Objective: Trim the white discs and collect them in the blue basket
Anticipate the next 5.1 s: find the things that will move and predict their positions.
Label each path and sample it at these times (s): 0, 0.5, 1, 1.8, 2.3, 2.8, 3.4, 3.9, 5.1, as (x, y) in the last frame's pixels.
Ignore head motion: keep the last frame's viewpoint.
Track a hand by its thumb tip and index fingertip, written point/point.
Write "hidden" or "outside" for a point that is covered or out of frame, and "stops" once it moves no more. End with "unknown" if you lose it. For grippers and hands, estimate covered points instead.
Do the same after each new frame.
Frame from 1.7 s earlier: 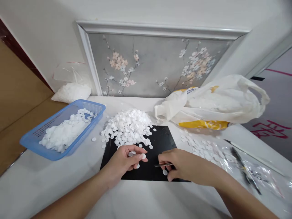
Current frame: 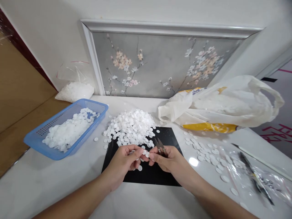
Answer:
handful of white discs: (132, 153) (134, 159) (134, 158) (134, 161) (135, 163) (133, 160) (131, 156) (133, 157) hidden
white disc: (147, 155) (148, 153) (151, 150) hidden hidden hidden hidden hidden hidden
left hand: (145, 148)/(146, 156) (144, 150)/(142, 154) (137, 143)/(145, 153) (138, 142)/(131, 159) (143, 150)/(144, 151) (147, 151)/(142, 157) (146, 153)/(144, 154) (149, 154)/(150, 157) (139, 146)/(140, 150)
right hand: (148, 153)/(150, 161) (149, 151)/(152, 156) (152, 146)/(155, 152) (154, 147)/(153, 146) (148, 150)/(150, 155) (147, 155)/(151, 154) (146, 153)/(147, 158) (147, 152)/(152, 159) (156, 147)/(157, 147)

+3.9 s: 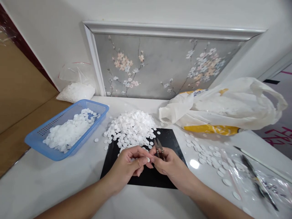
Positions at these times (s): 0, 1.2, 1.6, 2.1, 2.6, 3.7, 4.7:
small metal thread snips: (159, 150) (164, 147) (163, 143) (151, 150) (151, 143) (156, 144) (155, 142)
handful of white discs: (133, 159) hidden (128, 154) hidden hidden (122, 152) hidden
left hand: (150, 156)/(151, 159) (140, 148)/(141, 152) (134, 137)/(140, 147) (130, 138)/(134, 141) (140, 146)/(140, 150) (126, 149)/(126, 144) (136, 144)/(134, 147)
right hand: (148, 154)/(153, 161) (157, 148)/(157, 149) (158, 148)/(159, 147) (147, 154)/(147, 153) (144, 145)/(149, 150) (150, 150)/(151, 151) (151, 148)/(149, 148)

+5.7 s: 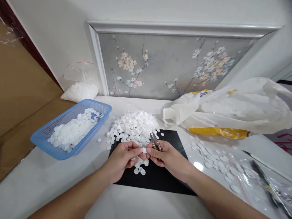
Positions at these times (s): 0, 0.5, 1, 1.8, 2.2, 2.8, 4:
small metal thread snips: (156, 144) (157, 142) (157, 145) (158, 148) (156, 153) (157, 149) (153, 150)
handful of white discs: hidden hidden hidden (125, 151) hidden hidden (124, 159)
left hand: (145, 148)/(141, 153) (145, 148)/(142, 154) (146, 150)/(141, 156) (131, 139)/(134, 145) (140, 155)/(142, 156) (141, 150)/(138, 159) (132, 153)/(132, 154)
right hand: (146, 148)/(149, 154) (148, 145)/(147, 148) (145, 151)/(150, 153) (146, 152)/(149, 155) (148, 155)/(150, 159) (148, 154)/(152, 157) (143, 154)/(145, 157)

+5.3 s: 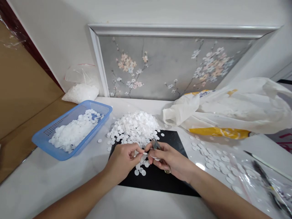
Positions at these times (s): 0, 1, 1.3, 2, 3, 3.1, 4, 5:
small metal thread snips: (159, 151) (161, 150) (159, 146) (159, 147) (162, 149) (162, 150) (156, 156) (161, 149)
handful of white discs: hidden hidden hidden hidden (127, 163) (128, 162) (123, 155) hidden
left hand: (141, 154)/(142, 157) (139, 157)/(142, 163) (145, 149)/(141, 156) (147, 151)/(144, 157) (138, 155)/(138, 155) (136, 158)/(137, 157) (130, 141)/(127, 149) (147, 151)/(140, 159)
right hand: (149, 153)/(149, 153) (148, 149)/(153, 153) (145, 150)/(147, 151) (147, 153)/(153, 152) (151, 154)/(153, 152) (151, 155)/(153, 154) (149, 161)/(149, 163) (149, 144)/(149, 153)

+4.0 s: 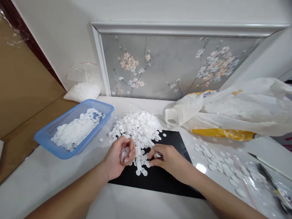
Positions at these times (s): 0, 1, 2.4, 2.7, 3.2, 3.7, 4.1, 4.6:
small metal thread snips: (158, 156) (164, 149) (164, 148) (166, 148) (157, 158) (165, 152) stops
left hand: (132, 140)/(129, 149) (149, 151)/(141, 159) (149, 152)/(145, 155) (135, 135)/(133, 153) (143, 168)/(142, 165) (146, 154)/(146, 163) (142, 153)/(146, 155) (146, 148)/(145, 154)
right hand: (151, 161)/(151, 163) (151, 144)/(151, 152) (149, 151)/(153, 152) (155, 149)/(158, 147) (149, 165)/(150, 165) (148, 151)/(151, 157) (153, 153)/(153, 155) (147, 152)/(152, 157)

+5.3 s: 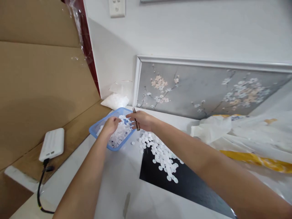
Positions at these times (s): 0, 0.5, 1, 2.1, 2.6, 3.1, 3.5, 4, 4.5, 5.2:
small metal thread snips: (136, 121) (167, 127) hidden (210, 163) (186, 176) (188, 177) (198, 165) (207, 167) (206, 161) (204, 158)
left hand: (121, 117)/(121, 117) (135, 116)/(136, 120) (174, 163)/(177, 150) (184, 182)/(184, 183) (179, 152)/(176, 151) (179, 166)/(174, 166) (175, 171)/(174, 172) (185, 156)/(181, 159) (180, 146)/(177, 153) (181, 151)/(182, 157)
right hand: (126, 115)/(125, 117) (160, 126)/(158, 131) (178, 157)/(171, 153) (200, 162)/(199, 165) (180, 177)/(180, 176) (183, 175)/(180, 178) (186, 161)/(189, 167) (192, 158)/(187, 162) (194, 160)/(193, 160) (189, 155)/(191, 162)

